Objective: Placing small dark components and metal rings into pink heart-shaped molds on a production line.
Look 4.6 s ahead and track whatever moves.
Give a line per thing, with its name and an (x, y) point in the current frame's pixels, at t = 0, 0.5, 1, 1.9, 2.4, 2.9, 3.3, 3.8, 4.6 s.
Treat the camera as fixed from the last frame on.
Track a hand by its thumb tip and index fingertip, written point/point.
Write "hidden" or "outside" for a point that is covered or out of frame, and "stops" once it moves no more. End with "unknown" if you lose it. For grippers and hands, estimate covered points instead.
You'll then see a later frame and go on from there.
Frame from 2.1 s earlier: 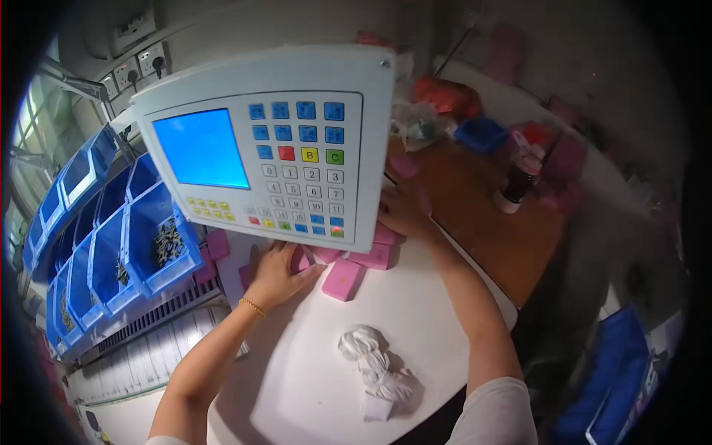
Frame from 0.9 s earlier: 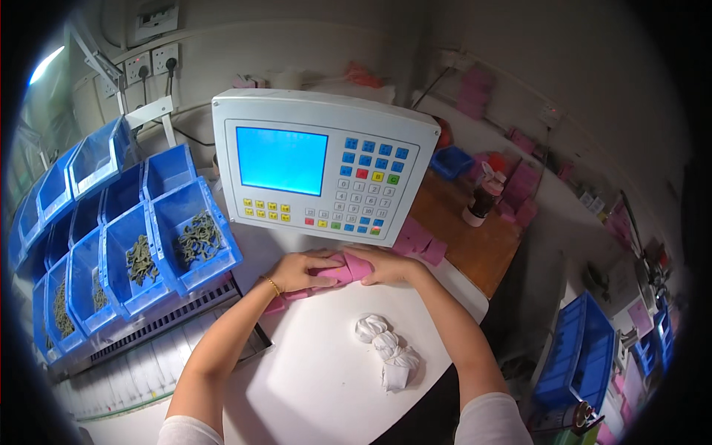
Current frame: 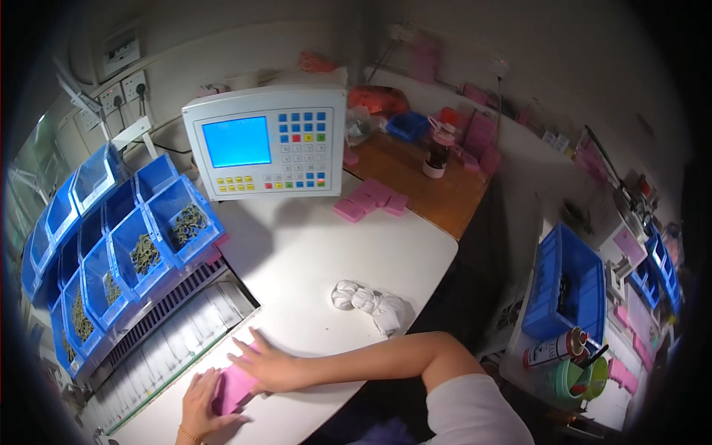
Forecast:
knotted white cloth pouch: (369, 304) (369, 304) (369, 304) (369, 304) (369, 304) (369, 304) (369, 304) (390, 260) (409, 222)
larger batch of pink molds: (236, 384) (218, 402) (218, 402) (218, 402) (182, 427) (150, 415) (150, 420) (159, 409) (152, 417)
smaller batch of pink molds: (370, 200) (357, 202) (362, 209) (296, 314) (236, 379) (190, 385) (197, 382) (208, 374) (200, 380)
left hand: (245, 419)/(220, 375) (340, 239)/(319, 206) (365, 230)/(351, 210) (282, 374)/(244, 349) (224, 417)/(177, 400) (185, 410)/(144, 392) (204, 404)/(170, 376) (259, 370)/(234, 336) (257, 378)/(250, 359)
right hand: (255, 393)/(235, 353) (369, 178)/(390, 176) (360, 207)/(368, 195) (310, 295)/(294, 276) (264, 381)/(242, 334) (213, 380)/(202, 343) (313, 328)/(316, 302) (364, 266)/(364, 258) (343, 153)/(347, 150)

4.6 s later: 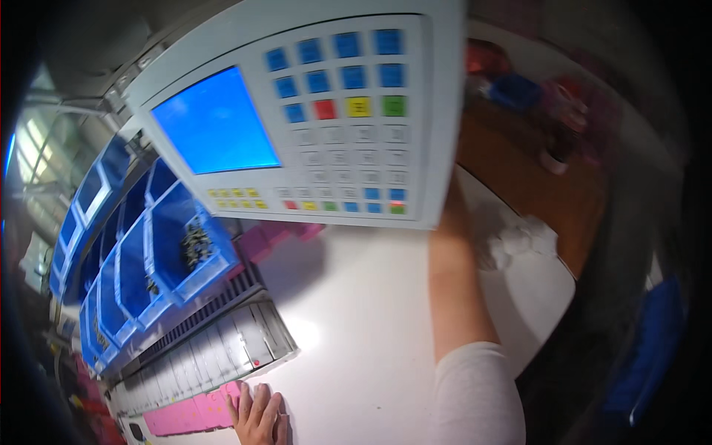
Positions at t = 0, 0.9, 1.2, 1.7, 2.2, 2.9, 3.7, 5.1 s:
pink mold with red mark: hidden (285, 374) (276, 367) (260, 386) stops
pink two-part mold with hole: hidden hidden hidden hidden hidden (333, 203) (272, 444) (298, 373)
left hand: (282, 418)/(278, 397) (318, 391)/(282, 360) (327, 380)/(296, 358) (302, 403)/(283, 379) (296, 405)/(280, 381) (301, 404)/(284, 382) outside/(287, 428) (187, 440)/(172, 431)
right hand: (431, 122)/(435, 117) (293, 355)/(288, 339) (354, 230)/(351, 214) (329, 174)/(327, 167) (360, 188)/(365, 175) (348, 211)/(324, 180) outside/(257, 435) (306, 395)/(281, 345)

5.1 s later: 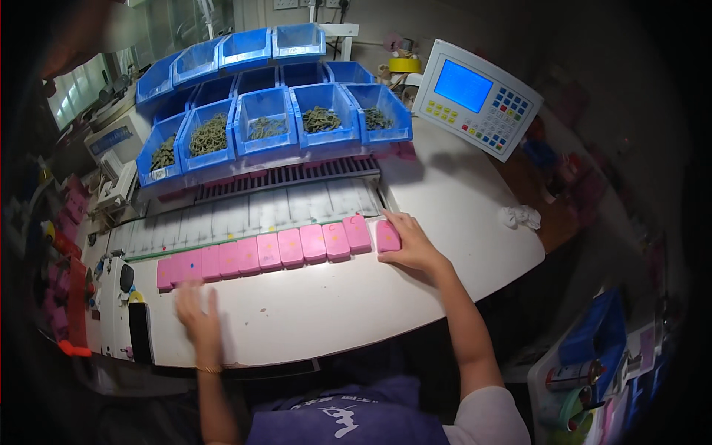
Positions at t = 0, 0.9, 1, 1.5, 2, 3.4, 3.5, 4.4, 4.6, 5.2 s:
pink two-part mold with hole: (387, 236) (293, 327) (300, 328) (300, 329) (303, 334) (302, 335) (303, 335) (303, 337) (302, 335) (309, 342)
left hand: (208, 294)/(193, 280) (310, 336)/(291, 312) (313, 339)/(297, 314) (293, 347)/(289, 310) (315, 350)/(301, 319) (313, 349)/(300, 320) (313, 350)/(300, 320) (315, 353)/(300, 320) (313, 350)/(298, 319) (292, 332)/(303, 318)
right hand: (382, 258)/(385, 212) (316, 339)/(314, 300) (303, 344)/(303, 302) (294, 338)/(308, 316) (291, 351)/(294, 314) (311, 327)/(301, 311) (311, 328)/(301, 312) (313, 326)/(307, 311) (316, 325)/(313, 320) (328, 348)/(319, 321)

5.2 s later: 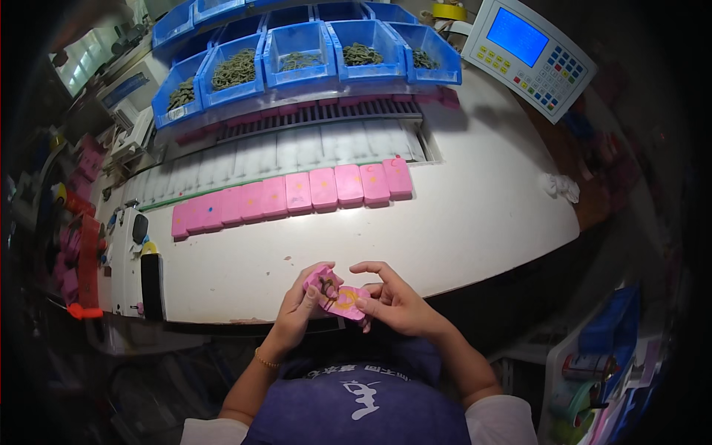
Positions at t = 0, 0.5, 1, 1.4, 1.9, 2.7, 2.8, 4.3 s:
knotted white cloth pouch: (560, 188) (560, 188) (560, 188) (560, 188) (560, 188) (561, 184) (563, 189) (333, 303)
pink two-part mold with hole: (337, 296) (329, 289) (341, 288) (335, 297) (337, 283) (312, 285) (319, 282) (332, 264)
dark green ring with stem: (325, 286) (320, 272) (334, 280) (330, 283) (339, 286) (389, 230) stops
left hand: (320, 284)/(332, 268) (302, 248)/(336, 266) (319, 246)/(352, 274) (316, 254)/(343, 273) (321, 252)/(337, 275) (285, 241)/(311, 257) (289, 239)/(316, 256) (315, 244)/(330, 265)
right hand: (358, 304)/(350, 272) (341, 329)/(355, 310) (345, 323)/(361, 308) (350, 284)/(333, 263) (354, 286)/(349, 281) (533, 190)/(534, 171) (548, 192)/(550, 173) (360, 325)/(326, 296)

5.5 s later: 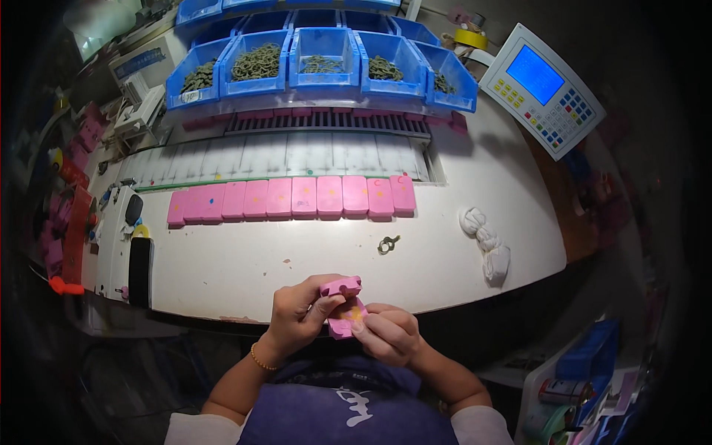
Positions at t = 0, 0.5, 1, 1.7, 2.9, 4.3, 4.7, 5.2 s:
pink two-part mold with hole: (345, 306) (354, 304) (368, 303) (350, 285) (264, 133) (144, 161) stops
dark green ring with stem: (387, 245) (387, 245) (387, 245) (387, 245) (387, 245) (388, 241) (353, 279) (353, 289)
left hand: (340, 295)/(343, 280) (358, 323)/(356, 291) (348, 309)/(349, 292) (320, 295)/(317, 277) (269, 149)/(253, 135) (283, 281)/(286, 279) (356, 293)/(362, 280) (348, 295)/(352, 287)
right hand: (358, 323)/(353, 324) (358, 312)/(359, 301) (355, 314)/(356, 290) (347, 298)/(346, 280) (405, 254)/(407, 248) (396, 251)/(400, 239) (359, 293)/(351, 294) (358, 296)/(356, 283)

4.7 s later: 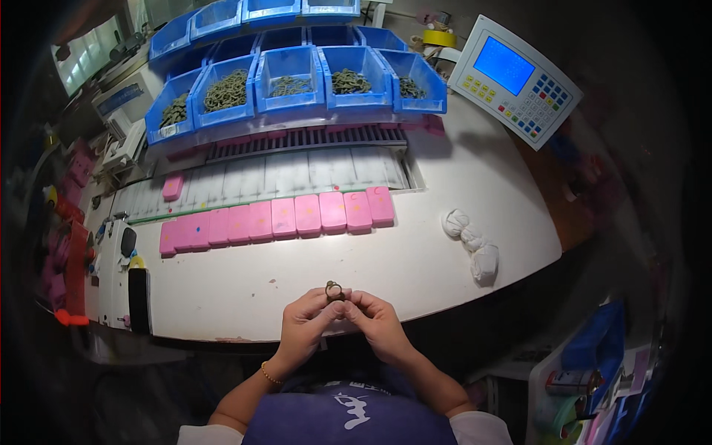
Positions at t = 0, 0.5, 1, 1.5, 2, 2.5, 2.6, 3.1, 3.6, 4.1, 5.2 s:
dark green ring with stem: (334, 291) (333, 301) (334, 303) (344, 294) (342, 292) (342, 293) (342, 291) (350, 298) (350, 303) (355, 305) (349, 296)
left hand: (339, 305)/(345, 291) (333, 308)/(335, 299) (331, 311)/(334, 305) (330, 310)/(343, 310) (328, 309)/(343, 309) (328, 307)/(346, 315) (328, 306)/(346, 314) (330, 312)/(348, 317) (334, 316)/(349, 326) (334, 320)/(346, 326) (334, 314)/(335, 315)
right hand: (342, 304)/(336, 306) (341, 307)/(338, 295) (339, 310)/(336, 300) (350, 295)/(338, 296) (349, 293)/(339, 293) (346, 296)/(338, 310) (347, 292)/(338, 308) (351, 297)/(330, 301) (349, 304)/(330, 307) (351, 317)/(336, 322) (343, 310)/(332, 300)

